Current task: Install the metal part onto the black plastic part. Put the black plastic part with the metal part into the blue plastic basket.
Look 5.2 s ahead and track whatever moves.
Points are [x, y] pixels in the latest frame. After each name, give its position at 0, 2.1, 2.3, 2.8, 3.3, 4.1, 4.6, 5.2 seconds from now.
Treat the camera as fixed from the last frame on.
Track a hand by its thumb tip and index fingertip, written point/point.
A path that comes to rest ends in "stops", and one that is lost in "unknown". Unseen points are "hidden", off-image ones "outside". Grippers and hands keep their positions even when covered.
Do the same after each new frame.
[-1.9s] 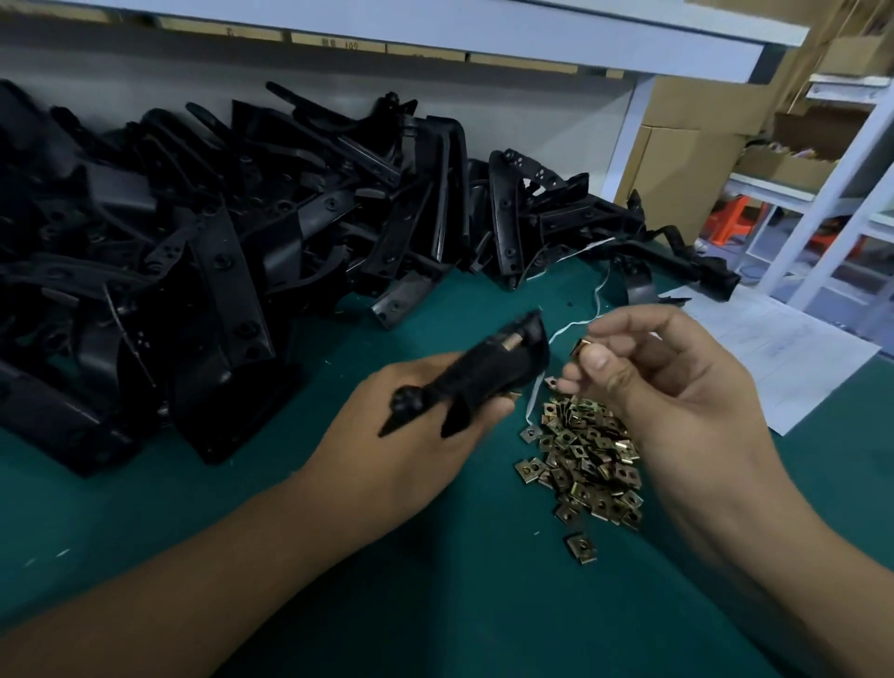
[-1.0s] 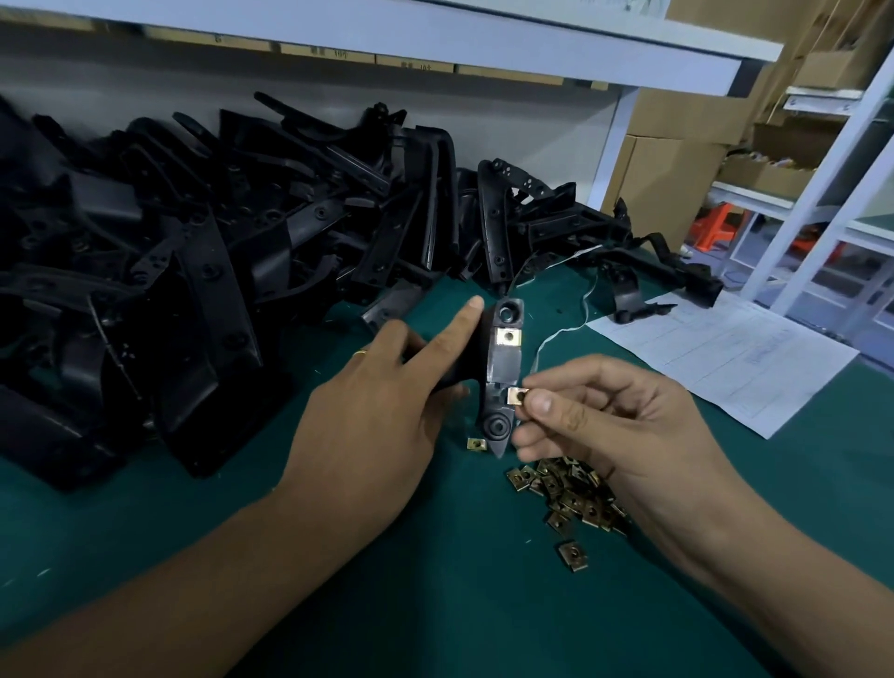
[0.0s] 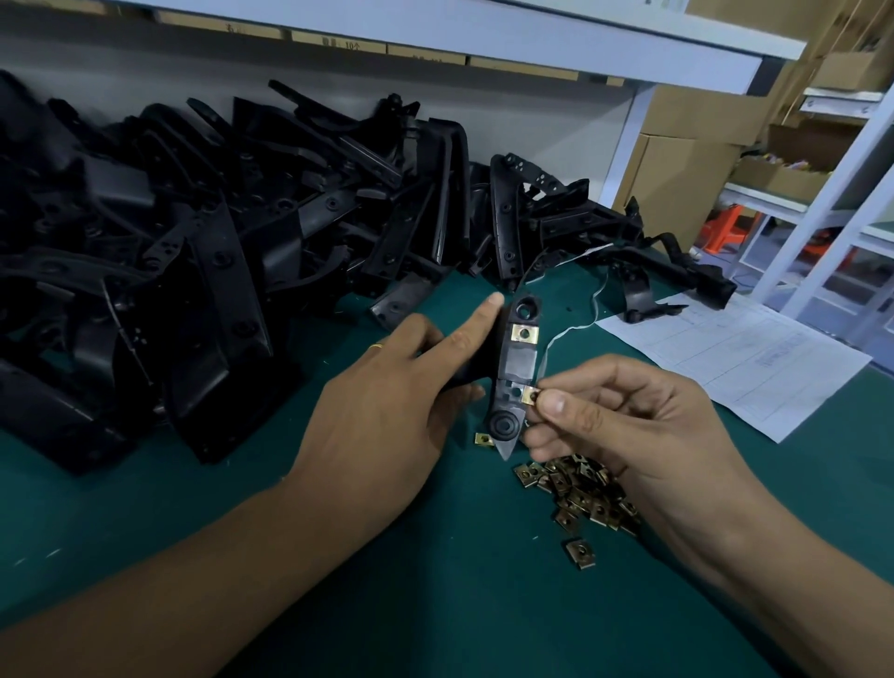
black plastic bracket: [404, 296] [404, 296] [404, 296] [394, 301] [438, 306] [462, 333] [479, 351] [491, 366]
brass clip nut: [483, 439] [483, 439] [483, 439] [483, 439] [483, 439] [521, 388] [544, 356] [543, 349]

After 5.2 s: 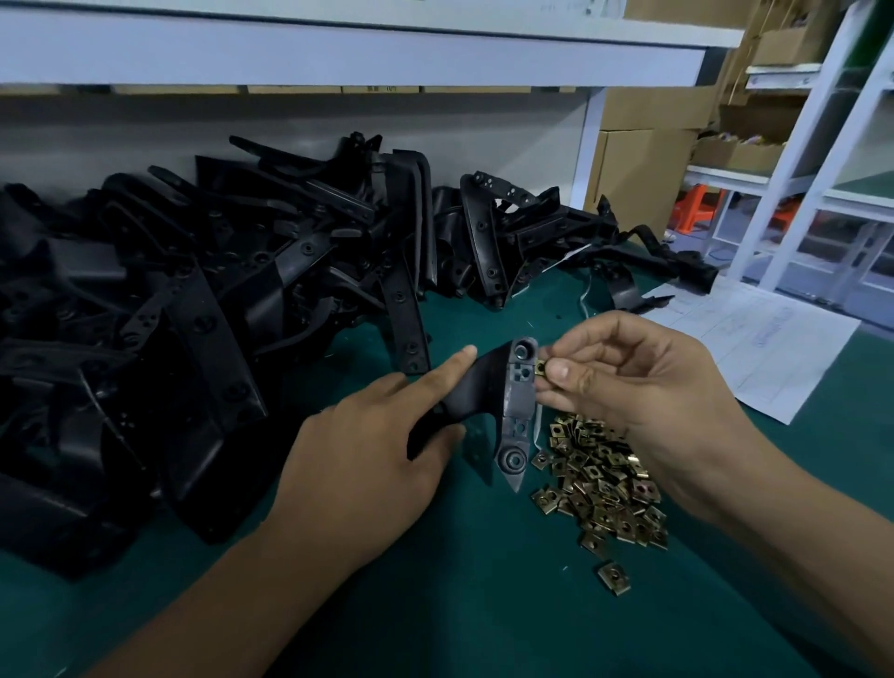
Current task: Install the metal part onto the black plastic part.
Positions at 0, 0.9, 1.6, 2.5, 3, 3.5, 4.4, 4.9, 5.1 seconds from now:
black plastic bracket: [492, 391] [497, 385] [509, 391] [521, 422] [475, 365] [473, 362] [479, 365] [490, 377] [491, 375]
brass clip nut: [542, 368] [540, 368] [543, 369] [554, 391] [492, 330] [488, 330] [496, 335] [509, 345] [509, 341]
left hand: [464, 428]/[469, 335] [465, 428]/[481, 336] [465, 428]/[486, 340] [494, 458]/[516, 371] [453, 409]/[457, 317] [453, 409]/[456, 316] [454, 411]/[460, 314] [464, 418]/[472, 322] [461, 416]/[469, 318]
right hand: [553, 378]/[557, 358] [553, 377]/[557, 357] [565, 380]/[577, 360] [563, 396]/[518, 360] [536, 448]/[533, 441] [530, 434]/[534, 429] [525, 393]/[513, 398] [519, 409]/[505, 412] [519, 398]/[516, 413]

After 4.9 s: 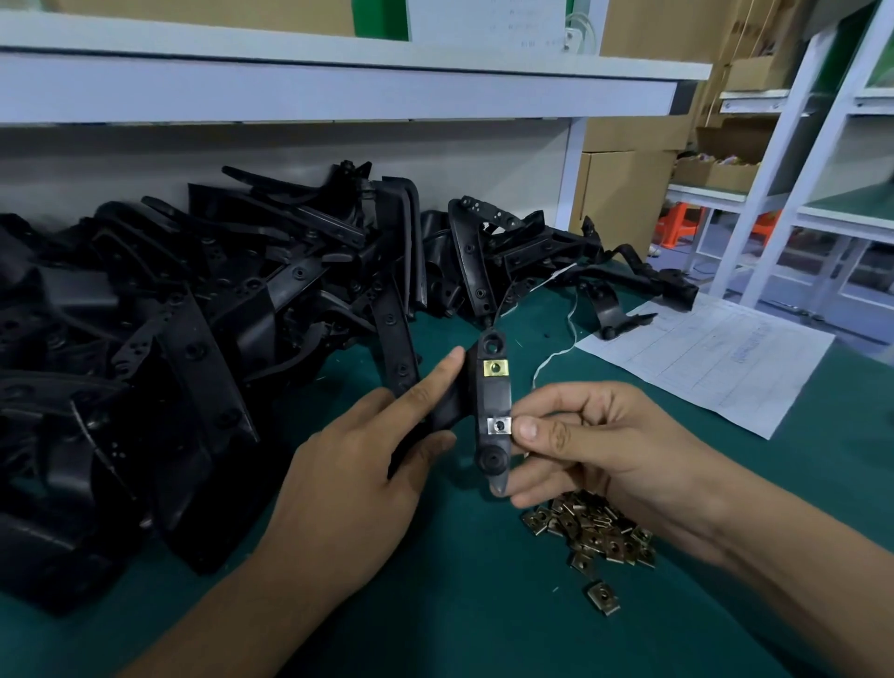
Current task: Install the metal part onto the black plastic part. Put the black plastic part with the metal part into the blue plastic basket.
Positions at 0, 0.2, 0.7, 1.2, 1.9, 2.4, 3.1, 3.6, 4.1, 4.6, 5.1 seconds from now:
black plastic bracket: [395, 343] [395, 343] [395, 343] [395, 343] [395, 343] [395, 343] [408, 319] [464, 292] [415, 397] [444, 382] [455, 396]

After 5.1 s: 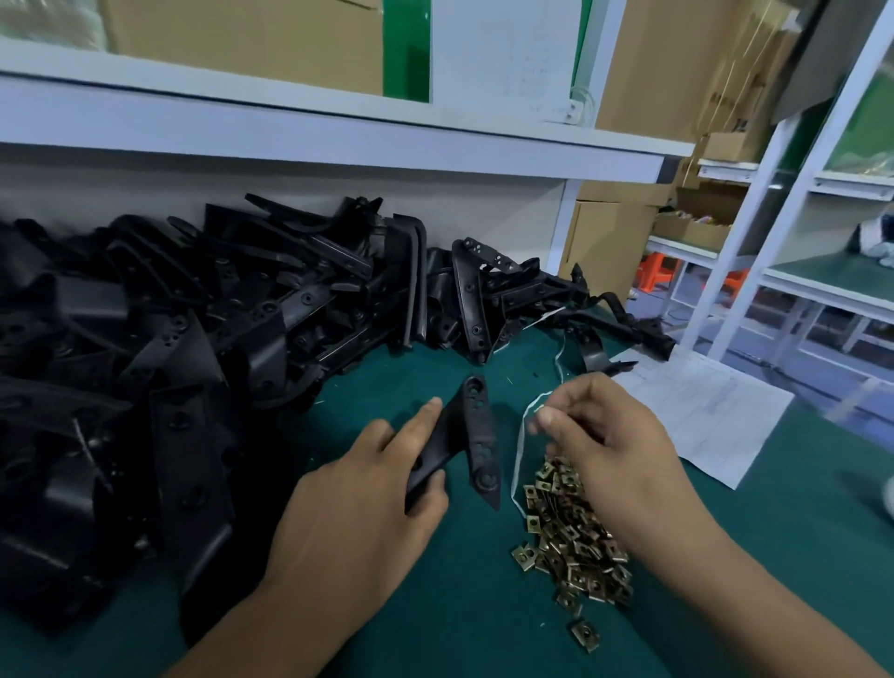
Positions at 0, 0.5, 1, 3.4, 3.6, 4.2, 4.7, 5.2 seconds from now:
black plastic bracket: [461, 433] [476, 439] [488, 454] hidden hidden hidden hidden hidden
black plastic bracket: [190, 482] [190, 482] [190, 482] [190, 482] [190, 482] [190, 482] [509, 362] [528, 473]
brass clip nut: [535, 424] [520, 412] [515, 434] hidden hidden hidden hidden hidden
left hand: [447, 467]/[432, 371] [443, 491]/[451, 390] [459, 489]/[468, 393] unknown
right hand: [545, 410]/[549, 416] [536, 425]/[520, 405] [535, 441]/[523, 429] unknown

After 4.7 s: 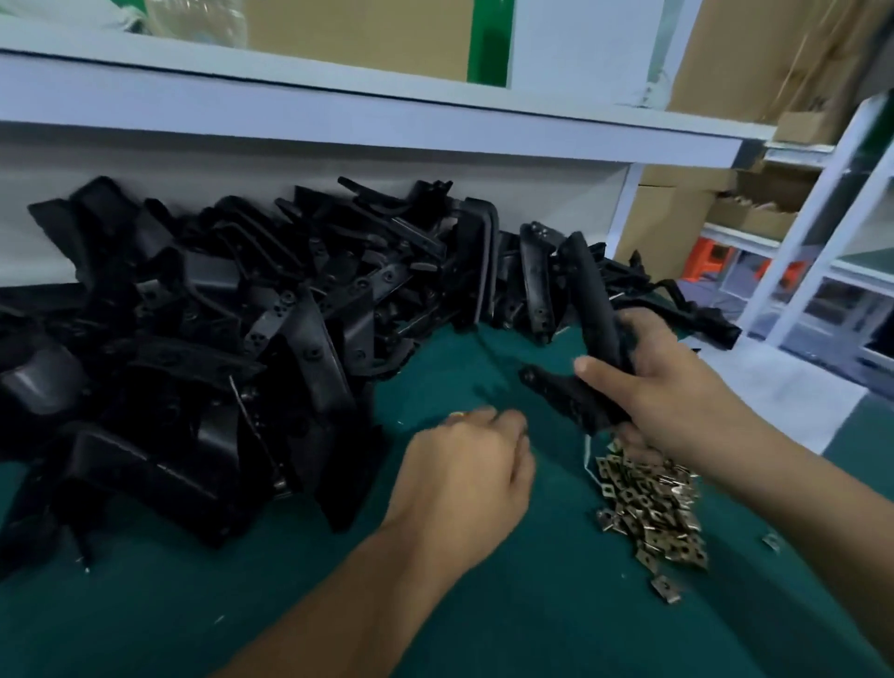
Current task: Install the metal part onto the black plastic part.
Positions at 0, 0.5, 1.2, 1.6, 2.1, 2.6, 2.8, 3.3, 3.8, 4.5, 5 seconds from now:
black plastic bracket: [594, 343] [606, 446] [533, 389] [533, 385] [535, 384] [563, 410] [566, 409] [568, 409] [566, 414] [536, 375] [537, 385]
brass clip nut: hidden hidden hidden hidden hidden [612, 399] [617, 398] [619, 393] [614, 400] [571, 360] [576, 373]
left hand: [525, 433]/[525, 429] [566, 455]/[595, 381] [527, 428]/[524, 354] [529, 425]/[523, 351] [535, 427]/[528, 352] [540, 446]/[552, 366] [542, 444]/[555, 364] [547, 449]/[565, 369] [542, 453]/[560, 372] [519, 418]/[516, 346] [515, 422]/[516, 351]
right hand: [577, 363]/[587, 348] [621, 392]/[597, 407] [603, 493]/[610, 478] [600, 495]/[618, 479] [589, 452]/[621, 442] [627, 405]/[620, 392] [632, 402]/[622, 386] [632, 401]/[618, 385] [630, 411]/[615, 395] [613, 443]/[618, 445] [595, 447]/[599, 449]

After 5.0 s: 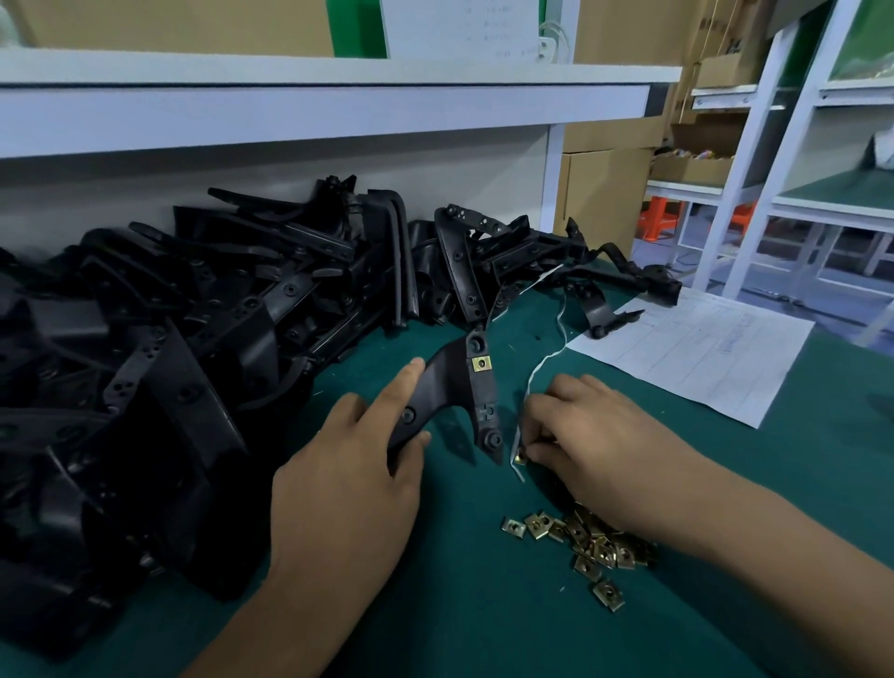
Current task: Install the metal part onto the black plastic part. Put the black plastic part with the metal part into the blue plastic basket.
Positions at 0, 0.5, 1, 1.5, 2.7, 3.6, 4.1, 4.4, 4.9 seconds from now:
black plastic bracket: [455, 382] [457, 388] [439, 382] [439, 385] [453, 376] outside outside hidden hidden
brass clip nut: [482, 363] [485, 371] [463, 359] [463, 362] [480, 355] hidden hidden hidden hidden
brass clip nut: hidden hidden [496, 457] [507, 414] [500, 410] hidden hidden hidden hidden
right hand: [523, 440]/[528, 441] [501, 459]/[514, 446] [504, 463]/[503, 457] [512, 422]/[525, 406] [517, 416]/[514, 392] unknown

